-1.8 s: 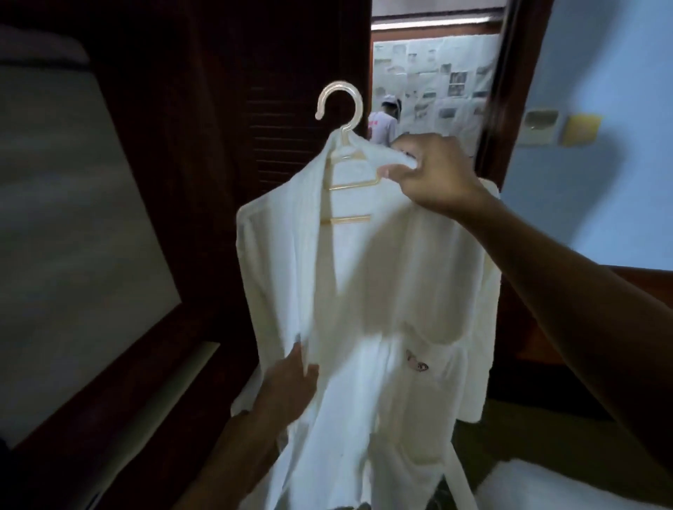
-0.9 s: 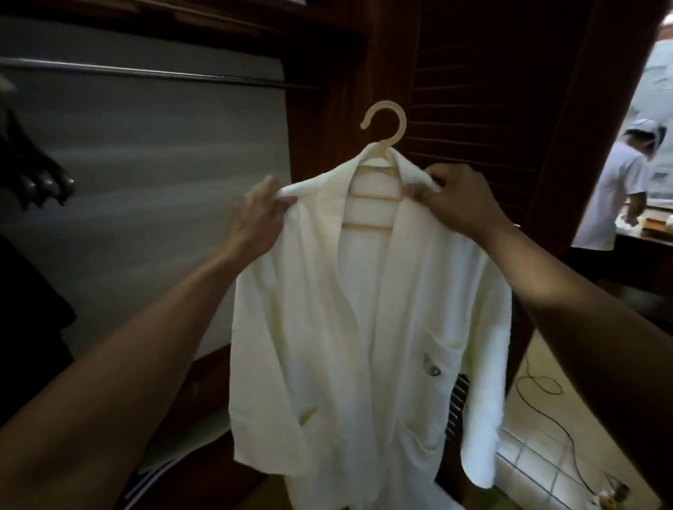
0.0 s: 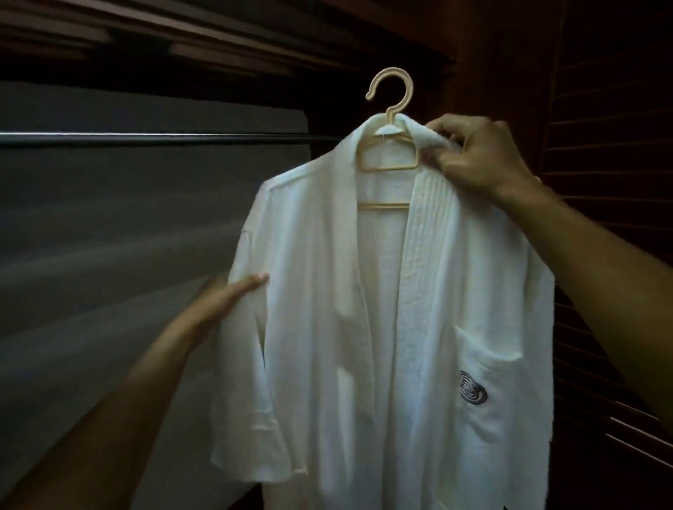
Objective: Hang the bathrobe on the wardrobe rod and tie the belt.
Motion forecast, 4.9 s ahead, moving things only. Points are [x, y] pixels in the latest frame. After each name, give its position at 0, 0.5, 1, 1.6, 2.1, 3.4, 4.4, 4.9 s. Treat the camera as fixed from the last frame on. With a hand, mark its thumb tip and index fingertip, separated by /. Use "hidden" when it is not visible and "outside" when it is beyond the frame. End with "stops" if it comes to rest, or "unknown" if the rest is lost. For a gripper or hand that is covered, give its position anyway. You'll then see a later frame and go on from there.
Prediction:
white bathrobe on a hanger: [384, 336] [344, 266] [345, 263] [345, 262] [350, 266] [348, 251] [358, 259] [343, 257]
left hand: [271, 279]/[265, 280] [223, 235]/[219, 235] [253, 241]/[250, 239] [321, 174]/[307, 175] [326, 185]/[315, 169] [347, 284]/[341, 286] [287, 343]/[261, 345] unknown
right hand: [424, 152]/[420, 131] [358, 150]/[357, 147] [358, 173]/[361, 170] [357, 159]/[364, 159] [353, 170]/[361, 160] [362, 276]/[365, 272] [343, 323]/[344, 309] [393, 220]/[404, 205]

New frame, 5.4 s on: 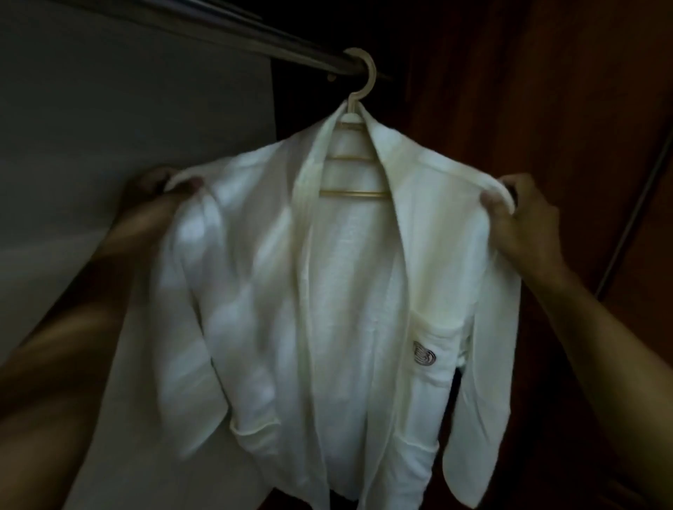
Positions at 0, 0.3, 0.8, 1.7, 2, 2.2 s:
left hand: [202, 178]/[196, 183] [234, 183]/[224, 166] [213, 173]/[214, 171] [217, 184]/[219, 169] [222, 184]/[209, 166] [209, 184]/[202, 183]
right hand: [488, 191]/[496, 185] [467, 182]/[464, 171] [486, 174]/[471, 177] [488, 185]/[472, 210] [460, 183]/[460, 163] [467, 183]/[466, 182]

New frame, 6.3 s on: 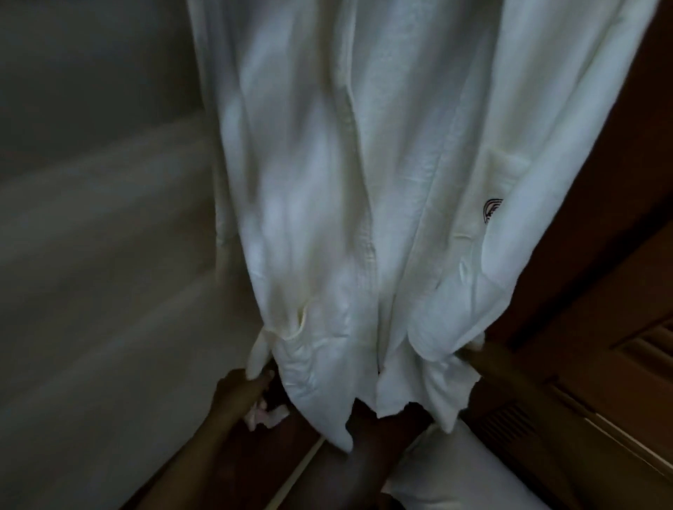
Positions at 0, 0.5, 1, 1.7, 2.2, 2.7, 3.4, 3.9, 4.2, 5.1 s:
white bathrobe on a hanger: hidden [395, 160] [363, 205] [402, 183] [385, 187] [364, 193] [379, 164] [407, 187] [397, 188] [382, 176]

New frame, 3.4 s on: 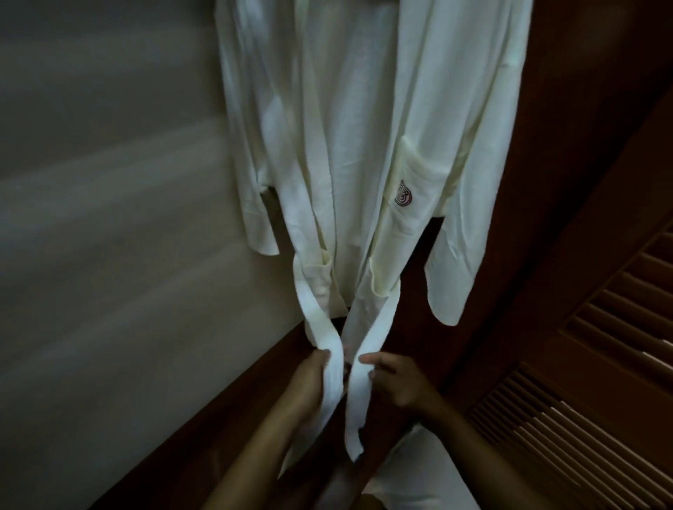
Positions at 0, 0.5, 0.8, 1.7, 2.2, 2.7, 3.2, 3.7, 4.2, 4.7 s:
white bathrobe on a hanger: [352, 163] [375, 182] [367, 183] [351, 170] [356, 176] [356, 175] [354, 171] [352, 172] [353, 177] [357, 185]
right hand: [373, 375]/[363, 360] [362, 370]/[369, 377] [383, 360]/[375, 374] [369, 349]/[360, 355] [371, 343]/[361, 333] [369, 332]/[373, 333] [354, 305]/[361, 309] [443, 292]/[452, 269] [452, 370]/[436, 378] [377, 373]/[394, 357]

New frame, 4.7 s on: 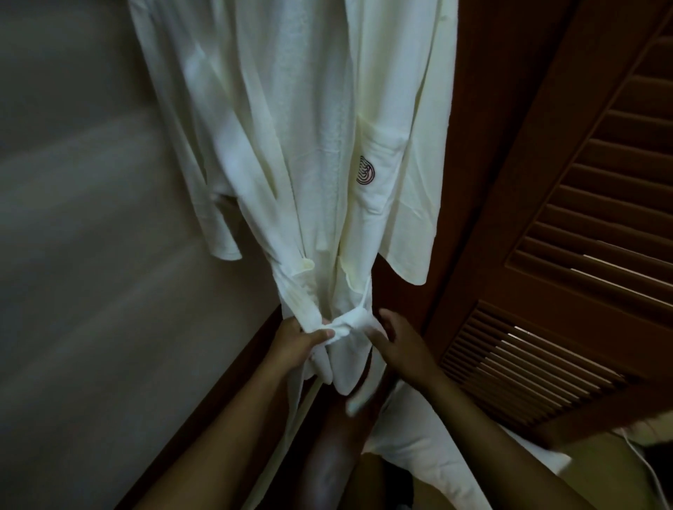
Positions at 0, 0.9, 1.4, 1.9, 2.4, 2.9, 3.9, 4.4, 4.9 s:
white bathrobe on a hanger: [313, 158] [298, 143] [304, 133] [302, 132] [307, 145] [311, 126] [313, 112] [314, 106] [303, 117]
left hand: [331, 332]/[327, 325] [242, 260]/[245, 256] [286, 197]/[268, 195] [271, 202]/[254, 192] [281, 251]/[262, 236] [264, 151]/[239, 147] outside unknown
right hand: [363, 330]/[375, 314] [388, 253]/[395, 261] [334, 197]/[347, 195] [352, 192]/[363, 181] [367, 226]/[366, 221] [357, 158]/[381, 132] outside outside outside

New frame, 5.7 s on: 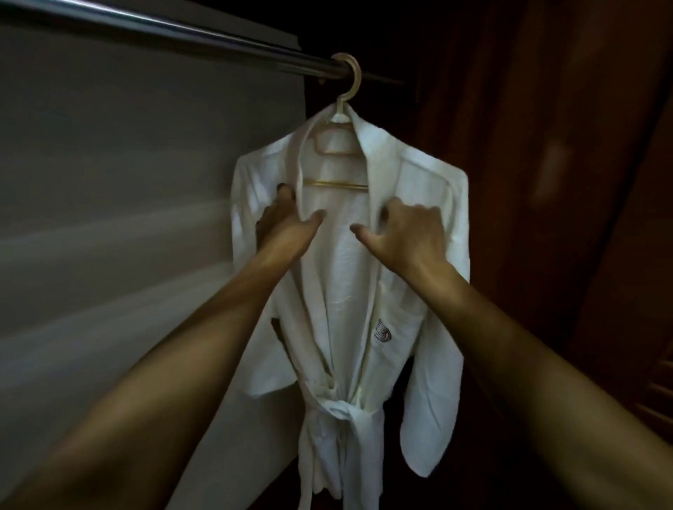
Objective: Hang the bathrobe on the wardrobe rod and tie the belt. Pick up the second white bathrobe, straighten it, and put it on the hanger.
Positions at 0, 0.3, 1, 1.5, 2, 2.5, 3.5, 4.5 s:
white bathrobe on a hanger: [345, 300] [347, 292] [348, 308] [346, 303] [381, 290] [377, 304] hidden hidden
left hand: [321, 207]/[297, 199] [330, 205]/[334, 206] [345, 270]/[315, 255] [314, 165]/[283, 135] [340, 205]/[343, 210] [309, 329]/[320, 323] unknown
right hand: [357, 219]/[387, 225] [335, 190]/[341, 204] [421, 203]/[457, 160] [393, 173]/[385, 134] [445, 160]/[436, 130] [489, 306]/[486, 268] unknown

